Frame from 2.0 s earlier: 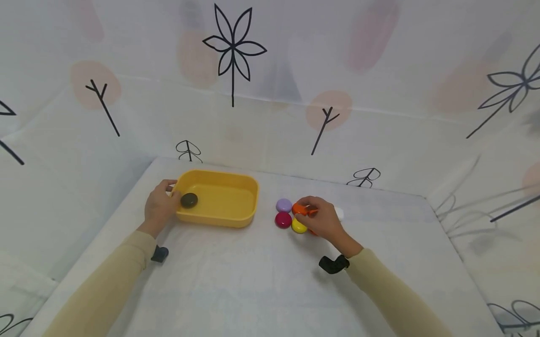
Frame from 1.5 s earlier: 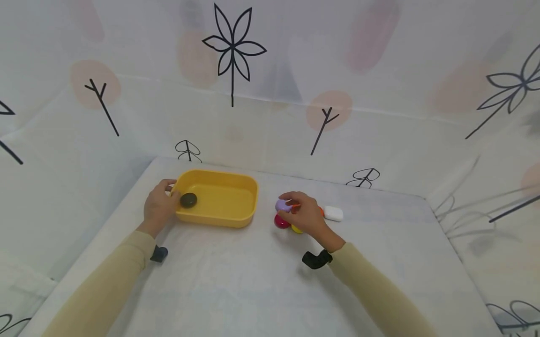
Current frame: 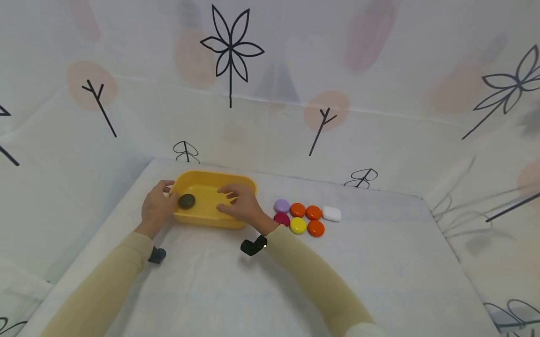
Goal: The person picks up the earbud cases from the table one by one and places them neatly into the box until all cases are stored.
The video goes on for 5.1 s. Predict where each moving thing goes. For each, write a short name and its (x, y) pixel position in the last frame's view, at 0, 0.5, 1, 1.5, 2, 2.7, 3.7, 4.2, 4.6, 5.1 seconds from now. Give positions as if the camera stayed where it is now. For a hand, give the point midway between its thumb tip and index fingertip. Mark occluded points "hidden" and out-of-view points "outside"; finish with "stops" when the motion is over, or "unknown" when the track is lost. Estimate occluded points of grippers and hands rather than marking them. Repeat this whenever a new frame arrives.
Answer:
right hand: (224, 200) (209, 197) (201, 196) (194, 198) (189, 199) (190, 203) (192, 204) (191, 204) (192, 200) (194, 196)

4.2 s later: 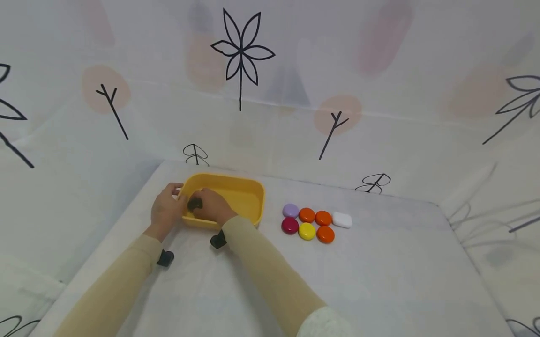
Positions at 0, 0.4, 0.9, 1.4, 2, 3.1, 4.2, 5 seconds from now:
dark round earbud case: (195, 204) (197, 200) (201, 196) (206, 194) (219, 195) (249, 192) (293, 199) (326, 210)
right hand: (199, 207) (200, 203) (203, 199) (209, 196) (222, 197) (252, 194) (298, 202) (332, 214)

